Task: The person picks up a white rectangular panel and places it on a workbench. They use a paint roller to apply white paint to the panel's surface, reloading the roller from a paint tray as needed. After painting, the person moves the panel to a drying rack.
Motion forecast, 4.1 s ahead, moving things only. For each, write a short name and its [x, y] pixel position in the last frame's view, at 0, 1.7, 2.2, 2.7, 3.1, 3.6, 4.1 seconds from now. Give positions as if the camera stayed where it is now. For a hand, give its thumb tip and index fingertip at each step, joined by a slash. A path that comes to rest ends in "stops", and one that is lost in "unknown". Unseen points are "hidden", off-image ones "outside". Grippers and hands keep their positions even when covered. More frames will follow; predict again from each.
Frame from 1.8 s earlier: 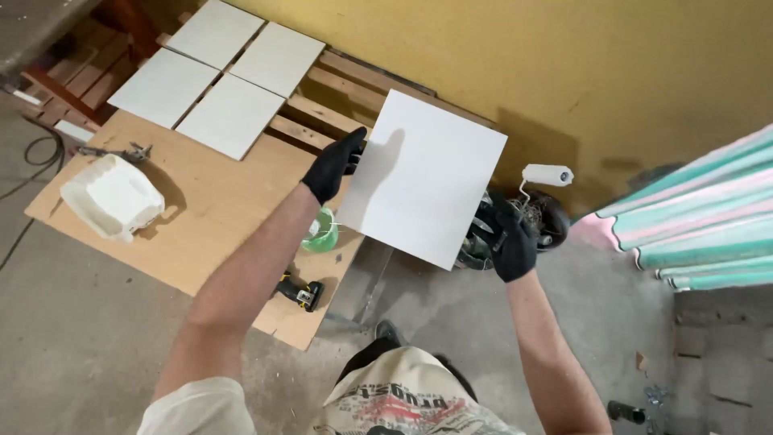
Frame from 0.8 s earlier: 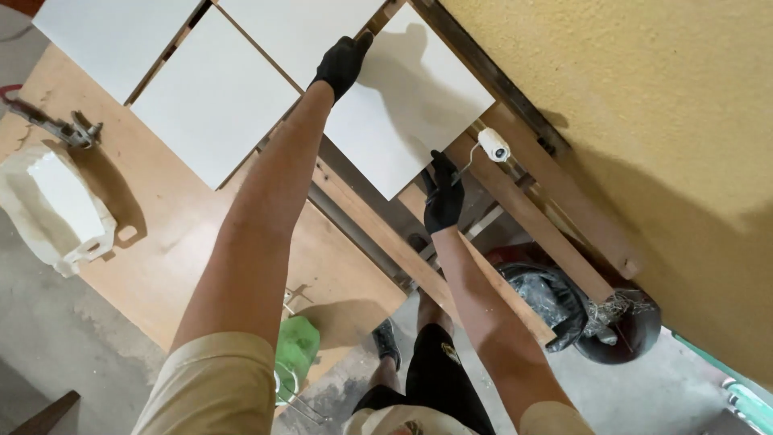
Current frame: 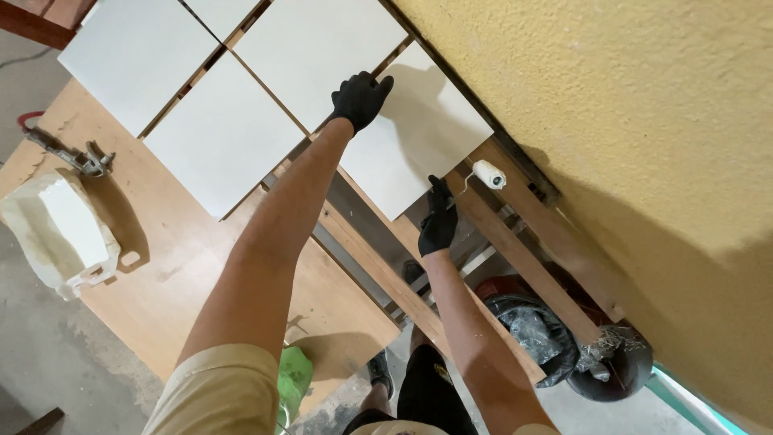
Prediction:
white rectangular panel: [413, 130] outside hidden hidden hidden hidden hidden
small white paint roller: [488, 175] outside outside outside outside outside outside
right hand: [435, 191]/[434, 178] outside outside outside outside outside outside

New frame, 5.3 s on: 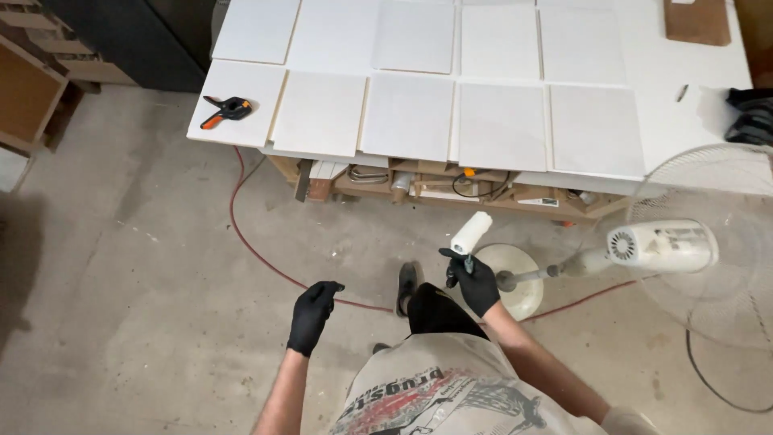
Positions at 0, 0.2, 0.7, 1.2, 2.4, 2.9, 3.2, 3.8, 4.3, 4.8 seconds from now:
small white paint roller: [471, 232] [456, 188] [384, 113] [383, 107] [374, 101] [387, 87] [414, 88] outside outside outside
white rectangular panel: [319, 114] [319, 114] [319, 114] [319, 114] [324, 122] [321, 115] [335, 100] [493, 324] outside outside
left hand: [336, 288]/[342, 289] [333, 235]/[338, 238] [295, 166]/[297, 175] [270, 111]/[274, 120] [281, 153]/[274, 157] [289, 118]/[282, 142] [308, 133]/[293, 138] [433, 270]/[424, 275] outside outside
right hand: [449, 260]/[445, 263] [433, 217]/[426, 208] [376, 138]/[373, 133] [362, 128]/[364, 123] [365, 119]/[360, 119] [364, 112]/[362, 107] [383, 104]/[382, 95] outside/[512, 427] outside outside

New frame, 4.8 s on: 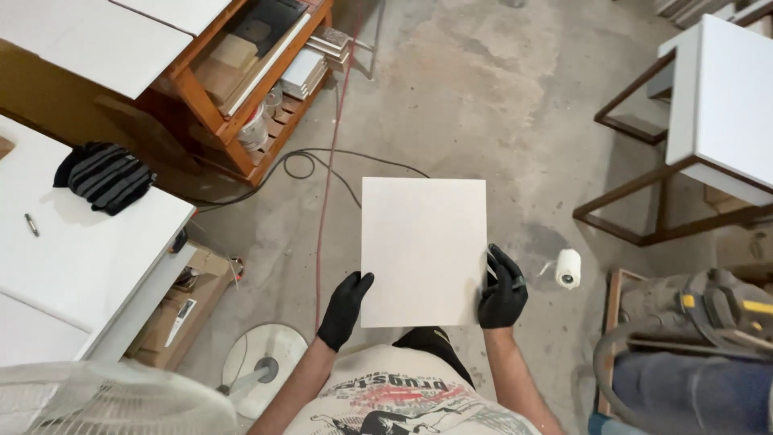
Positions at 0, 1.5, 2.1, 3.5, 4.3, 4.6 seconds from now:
small white paint roller: [568, 268] outside outside outside outside outside
white rectangular panel: [424, 251] outside outside outside stops
left hand: [375, 270]/[365, 274] outside outside outside outside outside
right hand: [499, 267]/[496, 252] outside outside outside outside outside

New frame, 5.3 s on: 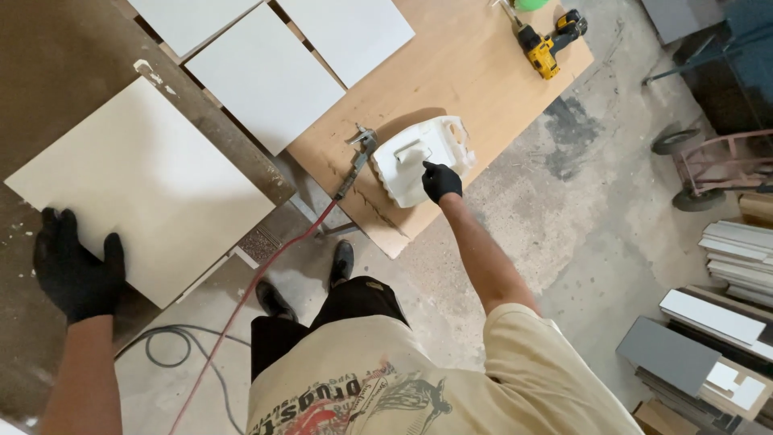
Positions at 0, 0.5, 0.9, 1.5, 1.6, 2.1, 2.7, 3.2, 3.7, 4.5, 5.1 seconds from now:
small white paint roller: [409, 151] [335, 211] [168, 252] [51, 177] [92, 207] [61, 178] [180, 268] [136, 234] [68, 169] [59, 159] [174, 239]
left hand: [109, 238]/[65, 213] [79, 228]/[39, 205] outside outside outside outside outside outside outside outside outside
right hand: [428, 173]/[423, 163] [360, 256]/[360, 237] [212, 295]/[197, 270] [102, 218]/[97, 191] [139, 250]/[133, 220] [116, 225]/[111, 197] [224, 305]/[203, 288] [168, 274]/[167, 249] [116, 209]/[112, 189] [105, 198]/[101, 179] [209, 277]/[196, 256]

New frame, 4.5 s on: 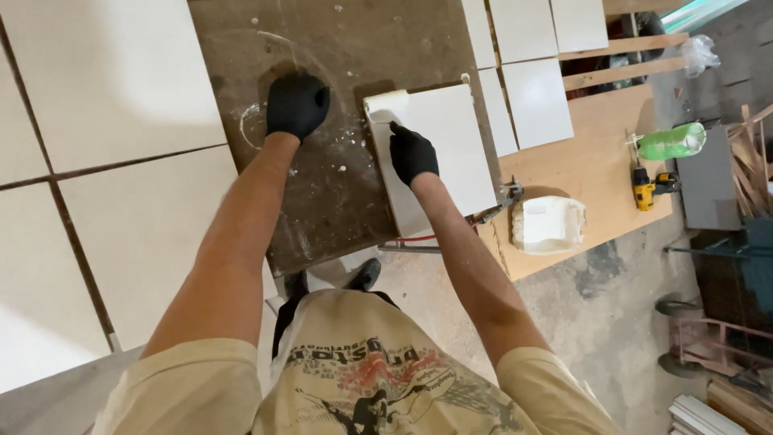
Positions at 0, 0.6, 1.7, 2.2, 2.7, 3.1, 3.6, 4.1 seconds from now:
small white paint roller: [386, 103] [414, 192] [420, 225] [417, 211] [456, 224] [430, 208] [469, 198] [480, 186]
right hand: [397, 142]/[392, 128] [426, 230]/[419, 211] [427, 259]/[423, 240] [426, 258]/[422, 239] [489, 253]/[470, 234] [468, 207]/[460, 205] [501, 197]/[484, 198] [511, 215]/[499, 204]

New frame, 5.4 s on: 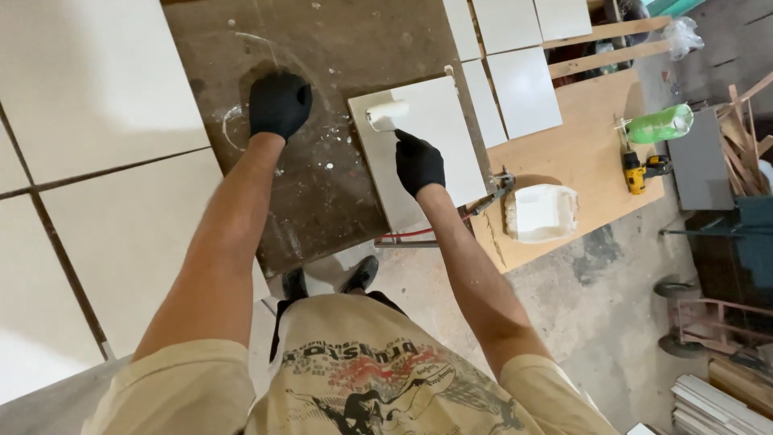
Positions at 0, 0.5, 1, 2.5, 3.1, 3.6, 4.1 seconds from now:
small white paint roller: [388, 112] [404, 83] [375, 102] [454, 90] [472, 92] [453, 130] [447, 112]
right hand: [402, 144]/[397, 133] [421, 114]/[422, 99] [414, 94]/[405, 90] [482, 88]/[478, 81] [502, 117]/[497, 108] [463, 166]/[458, 151] [458, 146]/[458, 139]

